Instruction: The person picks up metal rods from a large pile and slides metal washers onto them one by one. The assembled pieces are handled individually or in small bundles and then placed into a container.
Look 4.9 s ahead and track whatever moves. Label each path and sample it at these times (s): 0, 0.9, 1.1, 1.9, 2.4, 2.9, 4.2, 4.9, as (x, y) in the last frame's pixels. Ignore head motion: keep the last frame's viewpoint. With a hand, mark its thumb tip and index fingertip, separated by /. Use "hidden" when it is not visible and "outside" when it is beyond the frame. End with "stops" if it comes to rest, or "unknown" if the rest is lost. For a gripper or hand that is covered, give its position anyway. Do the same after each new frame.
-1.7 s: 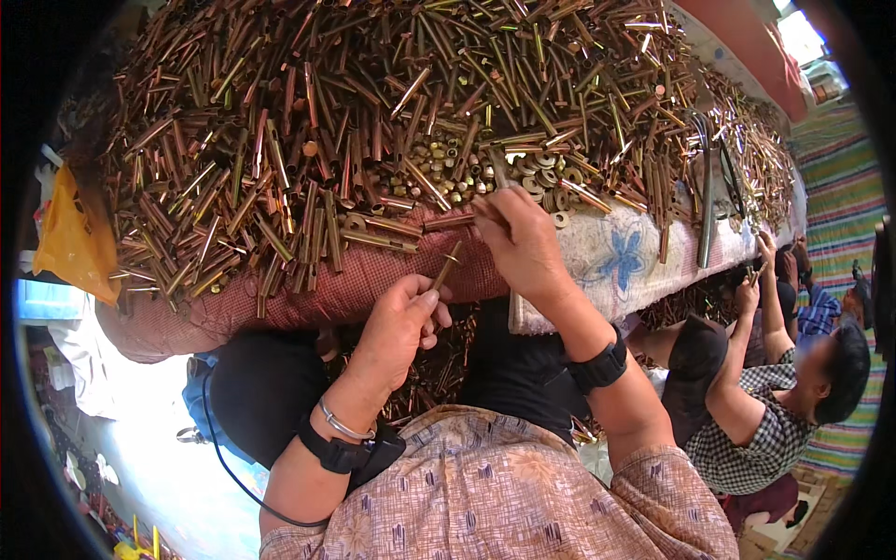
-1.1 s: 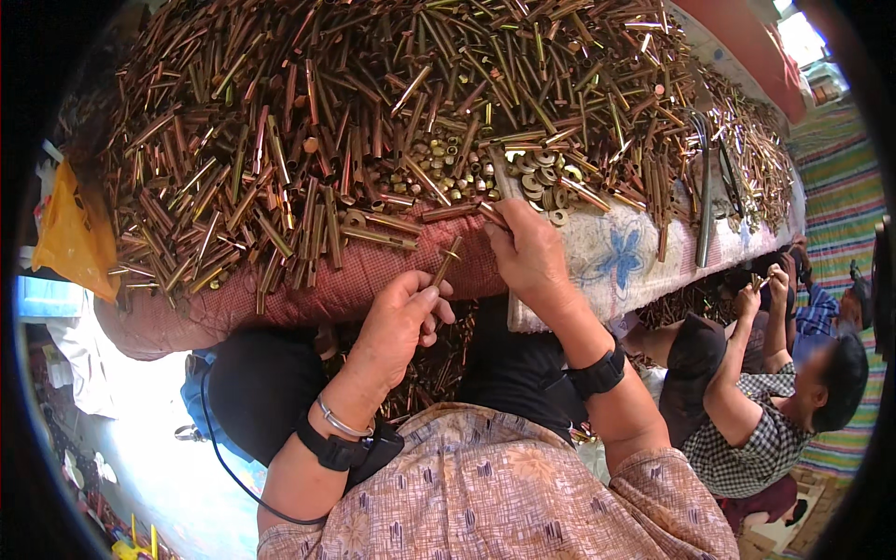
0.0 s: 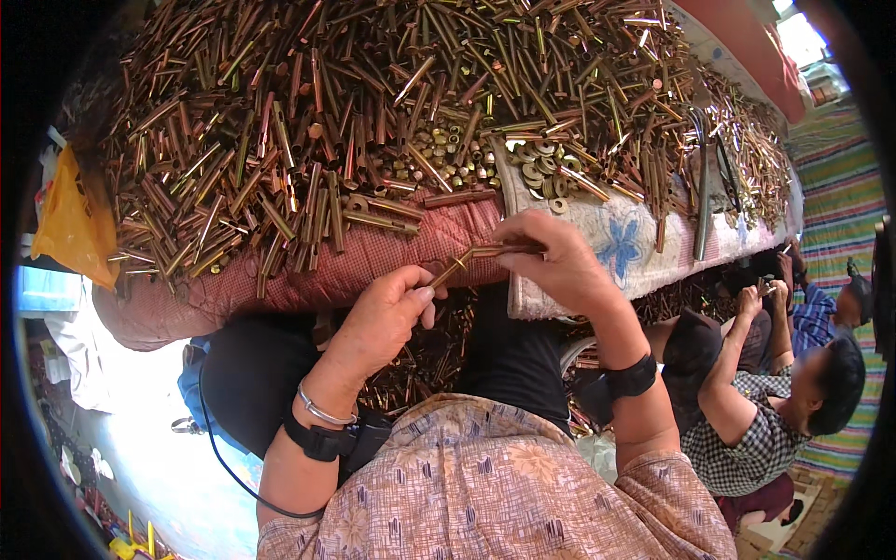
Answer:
metal bolt with washer: (451, 270) (436, 258) (432, 256) (421, 264) (411, 256) (413, 254) (419, 260) (416, 263)
copper-colored metal sleeve: (500, 251) (436, 263) (435, 250) (425, 258) (414, 249) (415, 248) (420, 255) (418, 258)
copper-colored metal sleeve: (459, 199) (459, 199) (445, 196) hidden hidden (469, 196) hidden (486, 222)
long metal bolt: hidden hidden hidden hidden (485, 91) (445, 236) (453, 249) (451, 251)
flat metal washer: hidden hidden hidden hidden hidden hidden (507, 193) (472, 234)
left hand: (431, 291)/(443, 295) (446, 278)/(456, 284) (432, 272)/(440, 281) (438, 283)/(429, 285) (431, 276)/(436, 279) (431, 262)/(436, 263) (440, 282)/(442, 283) (439, 282)/(440, 281)
right hand: (510, 261)/(502, 236) (435, 269)/(435, 245) (462, 200)/(462, 178) (504, 119)/(511, 111) (493, 92)/(485, 73) (449, 217)/(474, 227) (520, 208)/(522, 197) (482, 230)/(484, 216)

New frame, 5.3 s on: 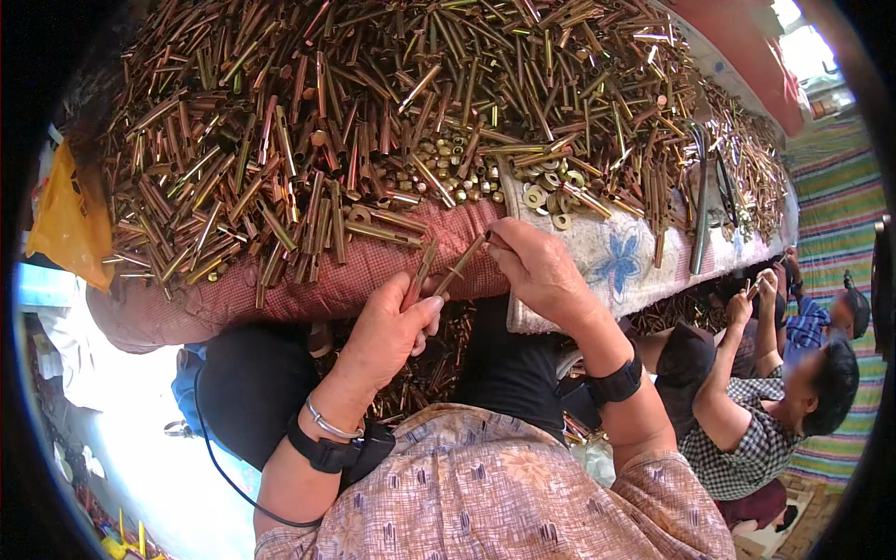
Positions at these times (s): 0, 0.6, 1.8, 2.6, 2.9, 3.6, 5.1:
metal bolt with washer: (419, 277) (420, 287) (427, 285) (406, 263) (406, 259) (403, 266) (401, 266)
copper-colored metal sleeve: (421, 272) (424, 283) (430, 279) (406, 257) (406, 254) (405, 262) (403, 262)
copper-colored metal sleeve: (496, 239) (511, 265) hidden (506, 198) (505, 187) hidden (571, 167)
long metal bolt: (459, 266) (459, 285) (478, 276) (481, 229) (475, 219) (475, 221) (495, 198)
flat metal washer: (455, 273) (454, 290) hidden (472, 243) (470, 235) (473, 235) (491, 206)
left hand: (438, 297)/(439, 293) (433, 316)/(434, 310) (454, 310)/(450, 309) (421, 269)/(433, 274) (425, 277)/(431, 284) (423, 279)/(427, 289) (422, 288)/(422, 297)
right hand: (497, 251)/(498, 232) (507, 279)/(500, 254) (519, 218)/(501, 220) (487, 199)/(507, 200) (482, 196)/(483, 189) (463, 159)/(473, 161) (488, 147)/(494, 151)

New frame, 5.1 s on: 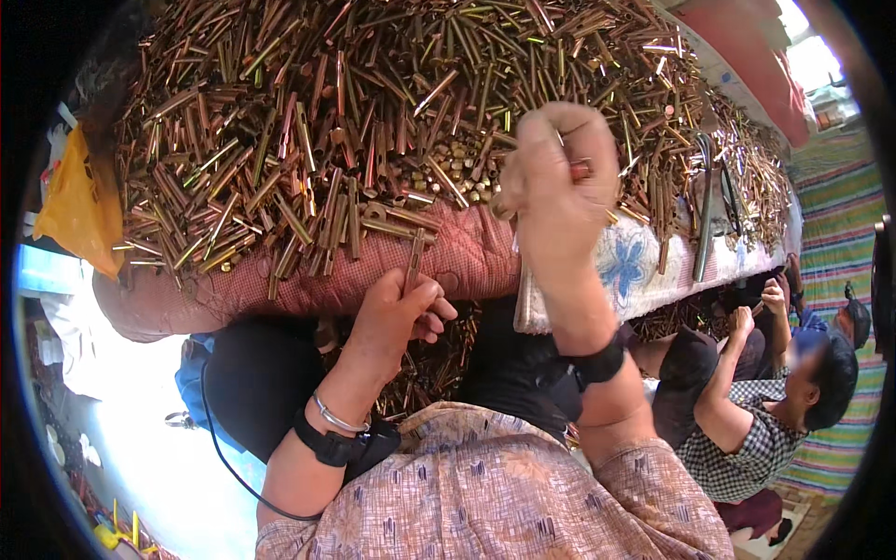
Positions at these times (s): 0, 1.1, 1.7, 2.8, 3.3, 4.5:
metal bolt with washer: (413, 263) (407, 266) (414, 259) (434, 285) (156, 306) (131, 323)
copper-colored metal sleeve: (414, 259) (407, 261) (415, 253) (437, 280) (154, 301) (129, 319)
copper-colored metal sleeve: (578, 171) (492, 194) (487, 205) hidden hidden hidden
long metal bolt: (507, 199) hidden (450, 216) hidden (170, 275) (141, 299)
flat metal washer: (503, 206) (462, 247) hidden hidden hidden hidden
left hand: (432, 284)/(432, 294) (427, 279)/(428, 291) (434, 281)/(434, 286) (453, 299)/(450, 292) (180, 315)/(180, 311) (150, 323)/(147, 326)
right hand: (501, 150)/(506, 154) (451, 165)/(459, 169) (448, 200)/(456, 201) (471, 248)/(456, 250) (517, 234)/(519, 226) (509, 238)/(509, 230)

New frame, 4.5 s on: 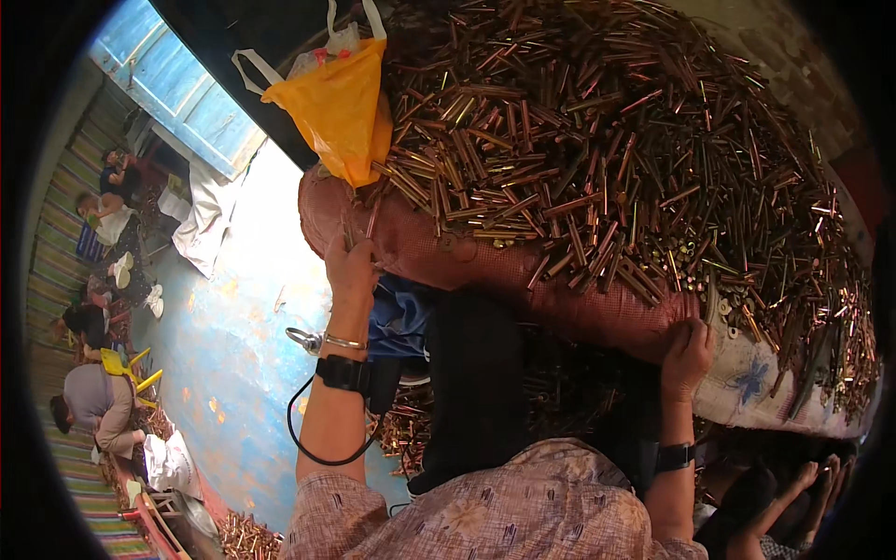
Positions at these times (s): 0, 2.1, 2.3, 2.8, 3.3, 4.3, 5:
metal bolt with washer: (349, 232) (484, 180) (592, 232) (622, 308) (632, 314) (648, 320) (649, 324)
copper-colored metal sleeve: (349, 228) (486, 172) (594, 227) (625, 302) (635, 310) (650, 317) (651, 322)
long metal bolt: (372, 221) hidden hidden (609, 340) hidden hidden hidden
copper-colored metal sleeve: hidden hidden hidden (679, 281) (691, 315) (698, 310) (696, 271)
left hand: (369, 245)/(364, 245) (480, 201)/(490, 201) (592, 247)/(597, 252) (623, 312)/(629, 321) (630, 324)/(633, 333) (645, 332)/(646, 343) (645, 337)/(645, 349)
right hand: (690, 326)/(691, 320) (674, 320)/(679, 310) (680, 305)/(684, 295) (690, 297)/(699, 292) (696, 307)/(694, 306) (699, 302)/(695, 294) (690, 281)/(696, 268)

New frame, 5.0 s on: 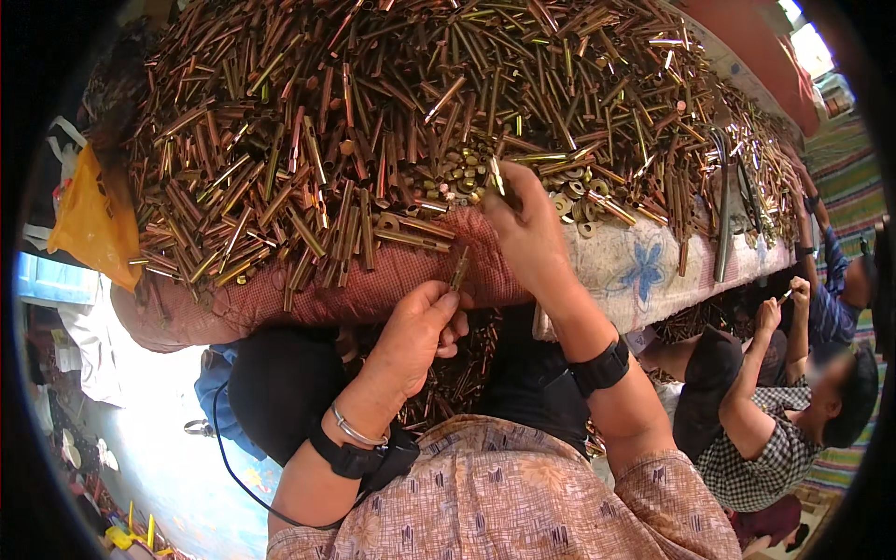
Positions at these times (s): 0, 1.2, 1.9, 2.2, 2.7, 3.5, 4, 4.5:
metal bolt with washer: (458, 273) (473, 291) (474, 303) (474, 306) (477, 308) (476, 312) (474, 313) (467, 321)
copper-colored metal sleeve: (459, 270) (473, 291) (474, 303) (474, 306) (477, 308) (476, 312) (474, 313) (467, 321)
left hand: (457, 293)/(467, 303) (467, 307)/(473, 321) (463, 319)/(470, 337) (460, 321)/(463, 333) (463, 325)/(456, 318) (463, 328)/(455, 322) (461, 328)/(453, 323) (443, 338)/(440, 333)
right hand: (494, 195)/(498, 176) (503, 267)/(495, 251) (500, 283)/(495, 273) (495, 282)/(494, 278) (497, 276)/(497, 284) (505, 281)/(496, 289) (495, 289)/(493, 296) (478, 224)/(489, 206)

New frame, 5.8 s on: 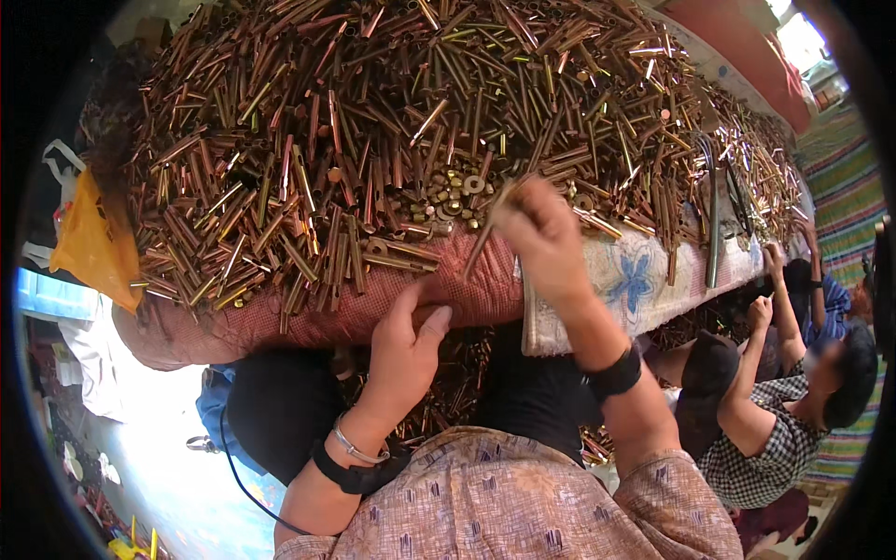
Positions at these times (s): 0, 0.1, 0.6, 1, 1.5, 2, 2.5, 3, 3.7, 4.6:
long metal bolt: (480, 244) (456, 282) (438, 286) (440, 284) (448, 291) (455, 297) (457, 308) (444, 298) (433, 297) (437, 305)
flat metal washer: (475, 183) (475, 183) (473, 183) (475, 211) (466, 280) (460, 283) (456, 321) hidden hidden hidden
copper-colored metal sleeve: hidden hidden hidden (490, 200) (500, 222) (510, 247) (487, 261) (450, 286) (436, 289) (440, 298)
left hand: (445, 313)/(441, 292) (451, 309)/(459, 299) (438, 316)/(446, 311) (438, 314)/(444, 307) (443, 317)/(455, 314) (450, 321)/(458, 320) (454, 326)/(461, 325) (449, 308)/(459, 314) (449, 314)/(443, 318) (455, 320)/(455, 323)
right hand: (500, 213)/(507, 207) (458, 283)/(464, 278) (495, 198)/(494, 187) (483, 209)/(495, 208) (476, 276)/(465, 255) (501, 240)/(492, 228) (497, 241)/(484, 236) (448, 295)/(441, 289) (495, 199)/(492, 184) (488, 164)/(484, 141)

